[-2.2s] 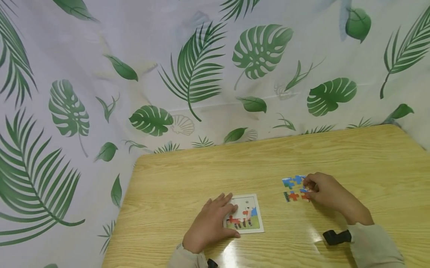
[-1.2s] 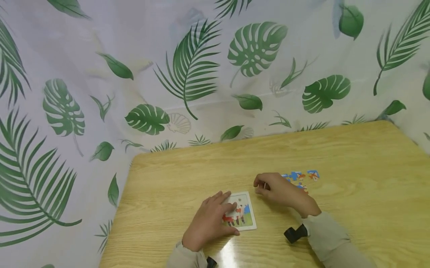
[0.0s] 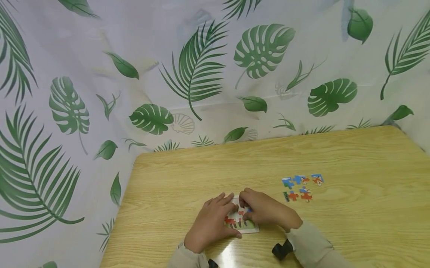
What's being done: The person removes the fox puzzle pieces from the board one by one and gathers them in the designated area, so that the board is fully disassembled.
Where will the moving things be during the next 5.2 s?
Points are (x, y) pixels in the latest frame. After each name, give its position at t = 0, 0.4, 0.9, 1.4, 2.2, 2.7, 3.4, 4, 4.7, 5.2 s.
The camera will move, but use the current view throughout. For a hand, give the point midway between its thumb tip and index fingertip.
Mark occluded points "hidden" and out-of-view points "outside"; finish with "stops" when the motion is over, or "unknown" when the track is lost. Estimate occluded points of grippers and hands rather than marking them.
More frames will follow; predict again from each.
white square puzzle board: (239, 215) (239, 215) (239, 215) (241, 215) (244, 211) (249, 210) (249, 210) (251, 209) (251, 206) (248, 205)
orange, white and blue puzzle piece: (245, 212) (247, 210) (246, 210) (249, 201) (277, 191) (313, 178) (322, 190) stops
left hand: (245, 214) (245, 215) (244, 215) (246, 214) (239, 209) (242, 210) (240, 210) (242, 209) (242, 206) (241, 203)
right hand: (246, 206) (246, 205) (247, 204) (251, 195) (276, 186) (310, 177) (322, 185) (321, 184) (279, 182) (248, 193)

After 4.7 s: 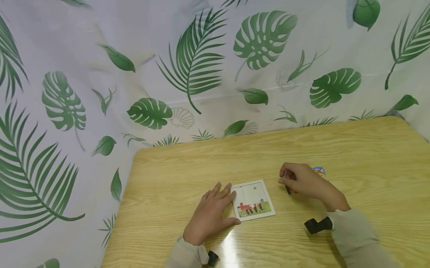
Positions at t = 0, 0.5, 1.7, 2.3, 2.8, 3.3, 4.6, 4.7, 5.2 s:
orange and green corner puzzle piece: (244, 210) (244, 210) (245, 205) (247, 205) (261, 203) (285, 199) (299, 205) stops
right hand: (281, 176) (249, 188) (246, 197) (248, 196) (260, 196) (283, 189) (295, 198) (295, 198) (287, 194)

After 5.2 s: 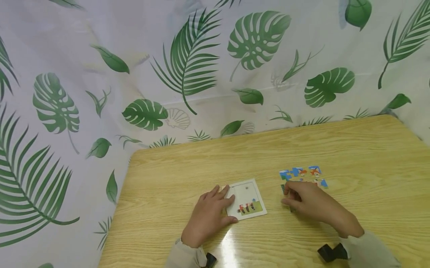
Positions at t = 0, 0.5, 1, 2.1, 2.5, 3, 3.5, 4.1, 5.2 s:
green puzzle piece with fox legs: (246, 208) (246, 208) (246, 208) (242, 210) (242, 209) (243, 209) (243, 211) (265, 200) (307, 203)
right hand: (283, 194) (252, 197) (247, 203) (249, 206) (247, 206) (246, 205) (250, 204) (269, 194) (309, 194)

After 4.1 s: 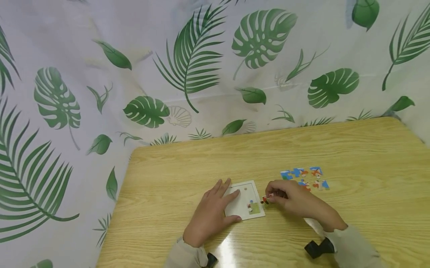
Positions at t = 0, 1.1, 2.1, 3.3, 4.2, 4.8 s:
green puzzle piece with fox legs: (267, 200) (309, 204) stops
green grass corner puzzle piece: (254, 208) (254, 208) (254, 208) (245, 213) (248, 213) (288, 200)
right hand: (270, 194) (310, 195) (303, 192) (247, 207) (247, 202) (284, 190)

